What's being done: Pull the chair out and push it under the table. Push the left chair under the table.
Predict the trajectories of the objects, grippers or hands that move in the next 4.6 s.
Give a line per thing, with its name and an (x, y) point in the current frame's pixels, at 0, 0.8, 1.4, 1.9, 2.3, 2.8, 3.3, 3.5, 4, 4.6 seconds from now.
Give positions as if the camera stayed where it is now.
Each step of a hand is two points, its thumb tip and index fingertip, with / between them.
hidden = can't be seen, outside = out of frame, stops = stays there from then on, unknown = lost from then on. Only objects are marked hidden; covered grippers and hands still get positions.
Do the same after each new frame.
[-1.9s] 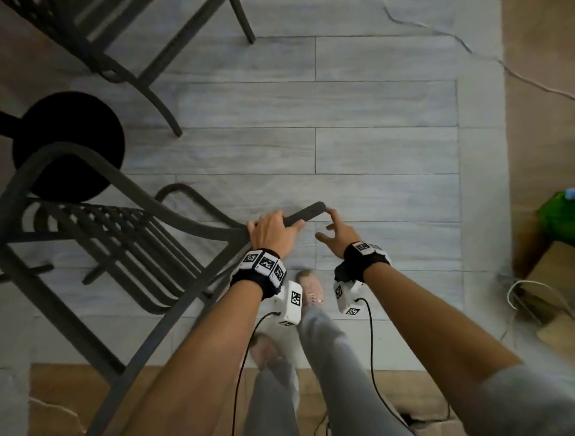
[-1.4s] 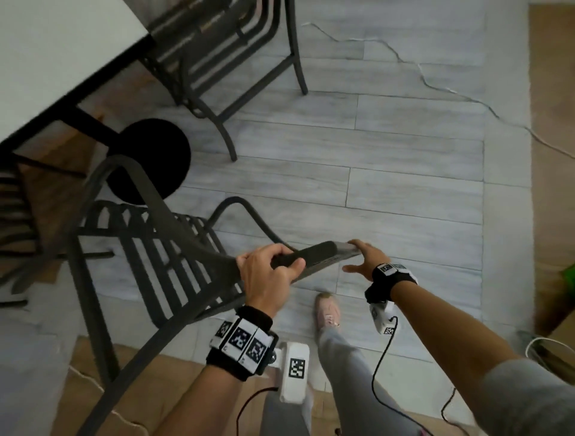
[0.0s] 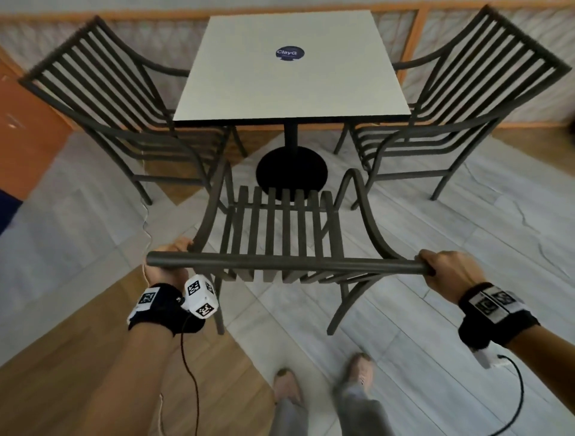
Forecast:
dark slatted metal armchair: (286, 247) (289, 252) (287, 239) (291, 206) (289, 191) (287, 186) (292, 202) stops
left hand: (178, 237)/(186, 233) (184, 283)/(195, 277) (226, 248)/(221, 271) (237, 191)/(228, 208) (240, 169)/(232, 184) (215, 168)/(217, 172) (102, 129)/(112, 133) (95, 128)/(101, 132) (115, 136)/(123, 127) (135, 136)/(143, 131)
right hand: (430, 273)/(426, 268) (393, 287)/(389, 272) (375, 261)/(358, 261) (367, 201)/(356, 204) (362, 177)/(352, 180) (326, 173)/(317, 171) (126, 123)/(124, 124) (106, 120)/(108, 123) (143, 138)/(146, 131) (170, 139)/(170, 135)

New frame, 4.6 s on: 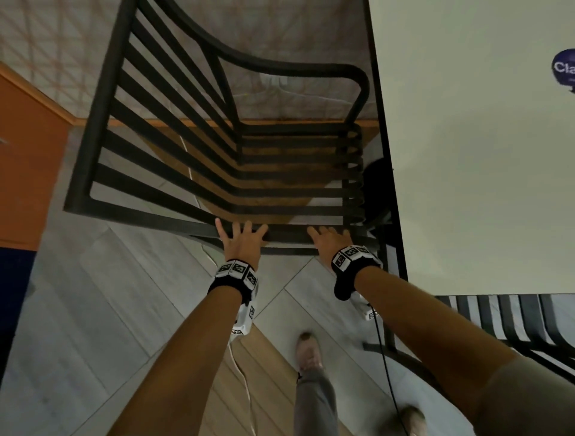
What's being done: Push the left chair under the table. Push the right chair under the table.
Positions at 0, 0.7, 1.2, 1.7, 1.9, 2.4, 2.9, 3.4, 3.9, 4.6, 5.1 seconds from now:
dark slatted metal armchair: (229, 162) (234, 159) (276, 179) stops
left hand: (257, 245)/(265, 228) (266, 246)/(272, 229) (318, 288)/(311, 283) outside outside outside outside outside outside outside outside
right hand: (322, 249)/(310, 231) (327, 245)/(317, 229) (352, 304)/(342, 280) outside outside outside outside outside outside outside outside

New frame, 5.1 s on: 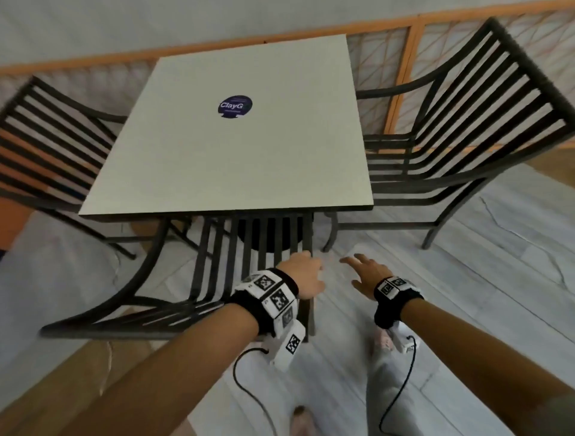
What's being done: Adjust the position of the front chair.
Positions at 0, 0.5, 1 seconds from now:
dark slatted metal armchair: (225, 283) (241, 285) (249, 287)
left hand: (326, 282)/(322, 266) (193, 337)/(207, 323) (208, 343)/(209, 335)
right hand: (354, 281)/(341, 259) (305, 299)/(296, 291) (314, 311)/(304, 295)

